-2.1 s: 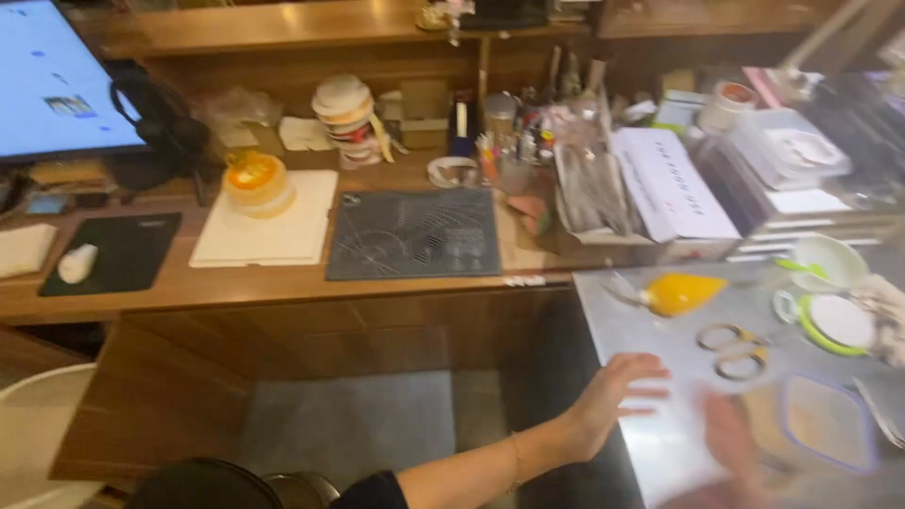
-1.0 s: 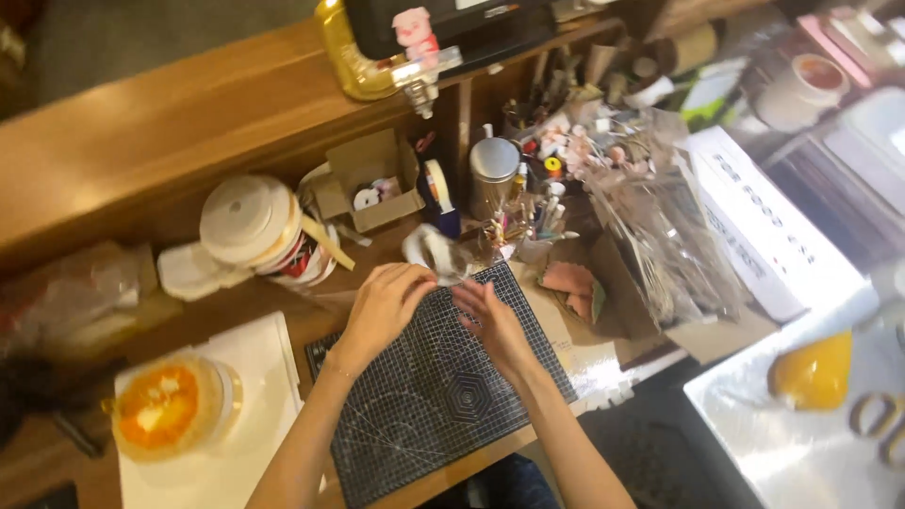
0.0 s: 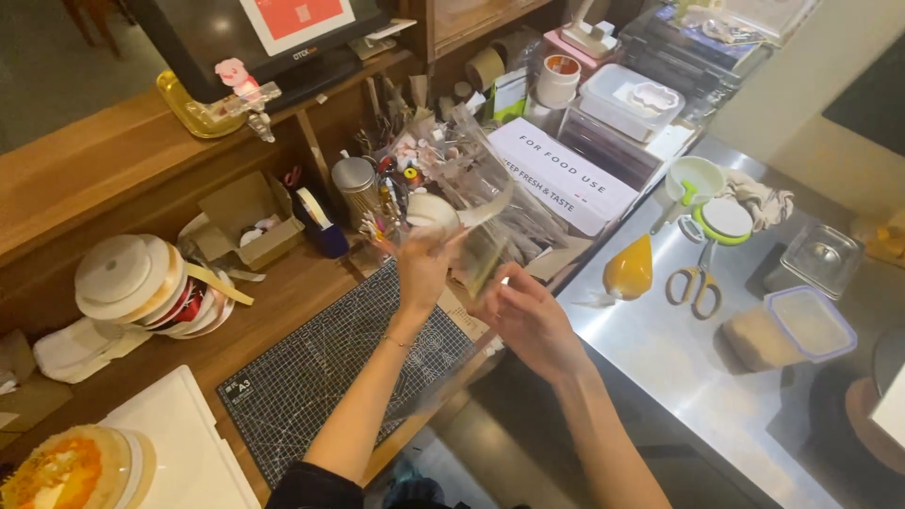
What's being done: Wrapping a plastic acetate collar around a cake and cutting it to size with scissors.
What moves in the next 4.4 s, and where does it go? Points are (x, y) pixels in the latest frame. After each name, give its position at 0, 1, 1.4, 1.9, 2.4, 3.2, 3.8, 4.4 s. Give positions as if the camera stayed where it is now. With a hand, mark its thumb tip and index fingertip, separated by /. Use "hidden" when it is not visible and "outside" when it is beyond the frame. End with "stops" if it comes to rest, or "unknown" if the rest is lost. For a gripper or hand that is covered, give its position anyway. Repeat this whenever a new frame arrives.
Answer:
clear acetate collar: (481, 266) (855, 453) outside outside outside outside outside outside
white square cake board: (892, 403) (892, 403) (892, 403) (892, 403) (892, 403) outside outside outside
left hand: (463, 240)/(454, 235) (727, 469)/(784, 392) (844, 488)/(834, 485) (887, 303)/(901, 314) outside outside outside outside
right hand: (502, 286)/(491, 278) outside outside outside outside outside outside outside

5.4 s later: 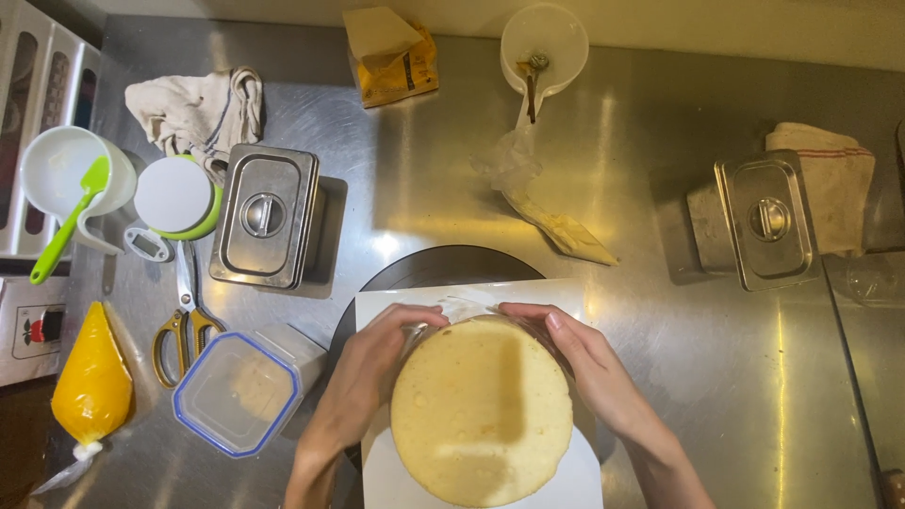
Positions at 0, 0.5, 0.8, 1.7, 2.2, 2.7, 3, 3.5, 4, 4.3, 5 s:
clear acetate collar: (481, 403) (486, 409) (487, 409) (476, 398) (469, 372) (475, 408) (486, 404) (475, 387) (460, 398) (442, 397) (436, 387)
round layered sponge cake: (482, 410) (486, 410) (487, 411) (475, 406) (467, 376) (481, 411) (491, 403) (487, 355) (463, 360) (457, 355) (455, 354)
white square cake board: (478, 407) (478, 406) (480, 407) (467, 402) (463, 381) (476, 406) (480, 409) (488, 373) (471, 350) (456, 341) (444, 340)
dark round cake turntable: (461, 378) (455, 381) (455, 379) (447, 378) (445, 370) (446, 380) (451, 378) (455, 369) (465, 373) (470, 367) (464, 364)
left hand: (401, 325)/(444, 328) (421, 332)/(466, 314) (427, 325)/(466, 318) (408, 335)/(436, 313) (413, 349)/(433, 325) (443, 313)/(474, 314) (428, 314)/(456, 311) (393, 344)/(406, 322) (404, 425)/(407, 407) (404, 446)/(411, 429) (431, 500)/(438, 464)
right hand: (548, 316)/(504, 309) (523, 308)/(476, 305) (523, 311)/(477, 306) (521, 298)/(474, 309) (524, 324)/(487, 313) (550, 348)/(530, 312) (633, 417)/(608, 376) (626, 402)/(621, 371) (499, 476)/(494, 463) (475, 444)/(481, 437) (489, 422)/(492, 420)

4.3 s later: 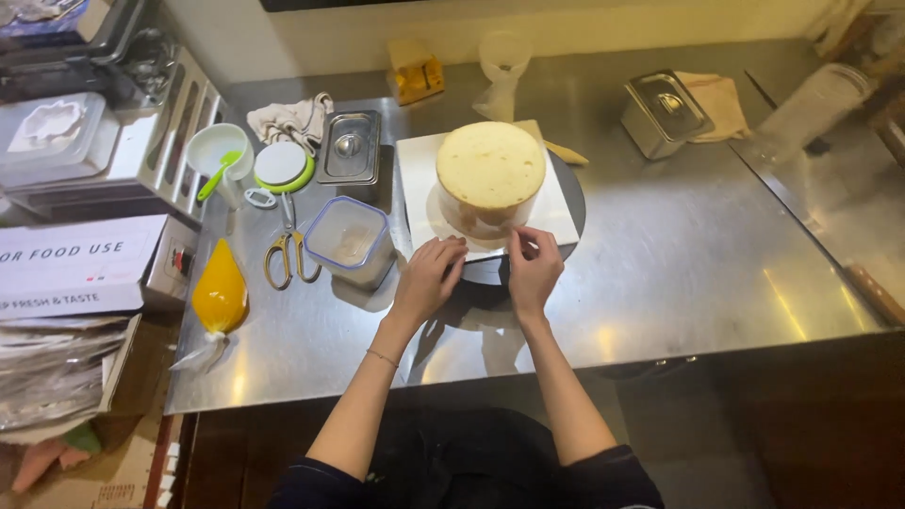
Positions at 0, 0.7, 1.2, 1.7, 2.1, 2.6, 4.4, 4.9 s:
left hand: (465, 262)/(468, 251) (491, 291)/(491, 261) (490, 292)/(490, 261) (484, 288)/(487, 261) (479, 283)/(482, 260) (476, 281)/(480, 258) (429, 252)/(427, 243) (309, 374)/(296, 345)
right hand: (514, 234)/(516, 228) (520, 224)/(521, 219) (520, 224)/(522, 221) (523, 225)/(523, 221) (518, 226)/(522, 221) (518, 226)/(521, 221) (607, 231)/(616, 224) (467, 280)/(428, 276)

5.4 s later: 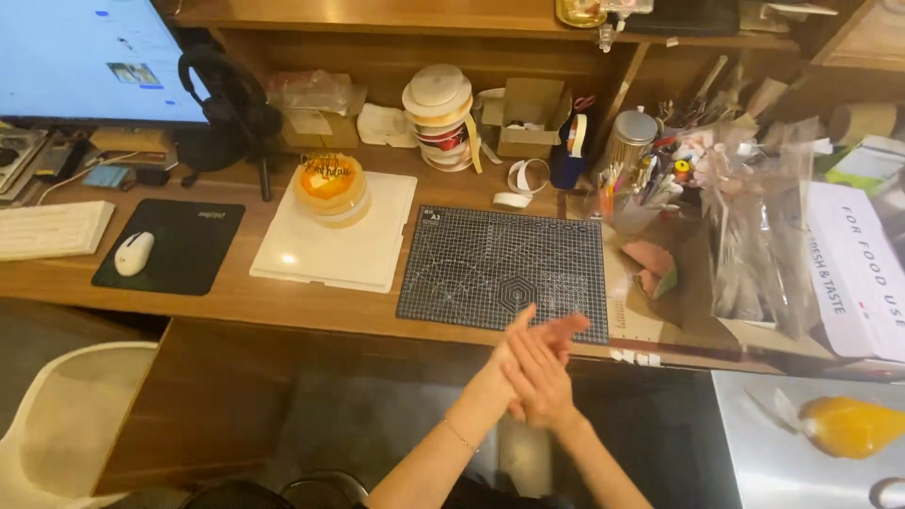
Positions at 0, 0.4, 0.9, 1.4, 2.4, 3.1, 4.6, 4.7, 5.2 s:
white ribbon strip: (512, 199) (515, 206) (680, 235) outside outside outside outside outside outside
left hand: (531, 298)/(581, 312) (508, 210)/(504, 191) (687, 222)/(688, 224) outside outside outside outside outside outside
right hand: (512, 386)/(500, 346) (584, 288)/(579, 283) (675, 278)/(641, 273) outside outside outside outside outside outside

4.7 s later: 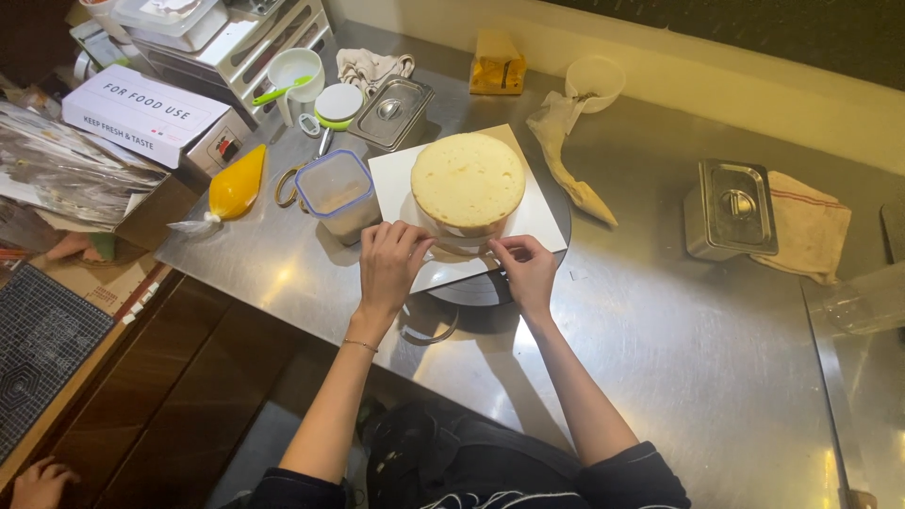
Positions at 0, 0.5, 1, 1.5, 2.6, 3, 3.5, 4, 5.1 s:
white ribbon strip: (445, 250) (446, 237) (450, 235) (465, 231) (467, 217) (467, 217) (467, 217) (467, 217) (437, 237)
round layered sponge cake: (468, 185) (468, 185) (469, 193) (479, 192) (491, 197) (491, 197) (491, 197) (491, 197) (468, 188)
white square cake board: (467, 209) (467, 209) (465, 219) (485, 216) (544, 217) (544, 217) (544, 217) (544, 217) (468, 225)
dark round cake turntable: (481, 229) (481, 229) (480, 232) (479, 237) hidden hidden hidden (415, 232) (481, 225)
wide wooden drawer: (127, 389) (127, 389) (127, 389) (127, 389) (127, 389) (49, 443) (98, 455) (116, 370) (116, 370)
left hand: (433, 242)/(427, 238) (426, 233)/(418, 229) (422, 233)/(413, 230) (429, 231)/(417, 229) (77, 359)/(60, 361) (116, 492)/(129, 488) outside/(138, 475) (216, 283)/(218, 276) (425, 241)/(402, 195)
right hand: (487, 242)/(496, 242) (510, 230)/(507, 238) (541, 199)/(528, 222) (541, 209)/(540, 208) (393, 293)/(378, 295) (281, 312)/(262, 312) (287, 310)/(270, 312) (340, 297)/(324, 294) (533, 224)/(528, 219)

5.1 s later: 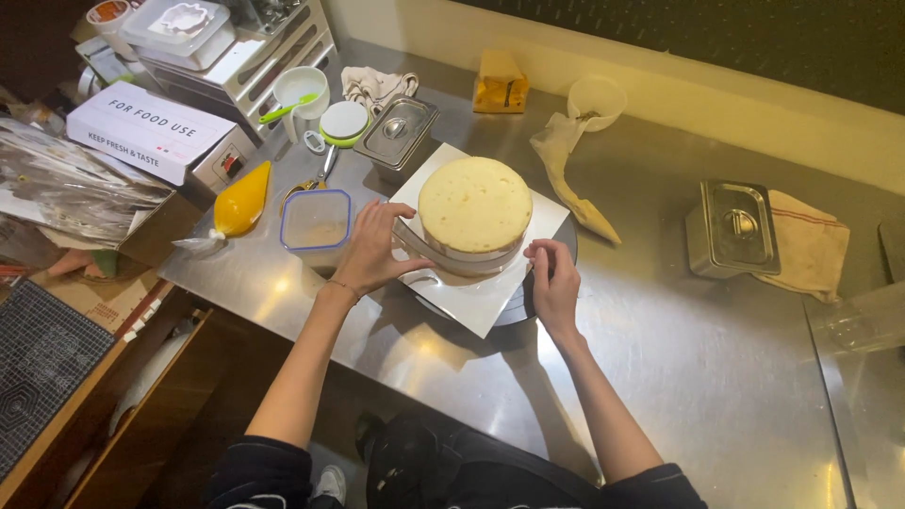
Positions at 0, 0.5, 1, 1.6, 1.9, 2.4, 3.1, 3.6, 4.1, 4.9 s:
clear acetate collar: (472, 254) (468, 257) (470, 259) (469, 260) (471, 260) (481, 265) (486, 267) (486, 267) (490, 258) (489, 250)
white ribbon strip: (441, 256) (451, 265) (467, 275) (456, 268) (453, 265) (461, 261) (470, 264) (473, 261) (475, 253) (490, 253)
round layered sponge cake: (475, 211) (472, 212) (473, 214) (472, 214) (475, 217) (483, 222) (488, 224) (489, 222) (495, 214) (490, 204)
white square cake board: (470, 240) (461, 237) (452, 240) (449, 244) (453, 252) (483, 260) (491, 255) (502, 254) (514, 256) (515, 230)
left hand: (432, 264)/(410, 219) (438, 274)/(434, 266) (449, 292)/(443, 290) (435, 279)/(435, 276) (423, 265)/(423, 261) (426, 252)/(420, 246) (429, 256)/(427, 249) (427, 247)/(426, 240) (433, 241)/(431, 236) (457, 253)/(450, 246)
right hand: (541, 248)/(536, 242) (528, 254)/(529, 235) (539, 254)/(528, 227) (542, 246)/(535, 220) (542, 234)/(534, 211) (556, 285)/(535, 282) (580, 265)/(562, 254) (552, 279)/(552, 244) (598, 249)/(583, 227) (568, 233)/(552, 207)

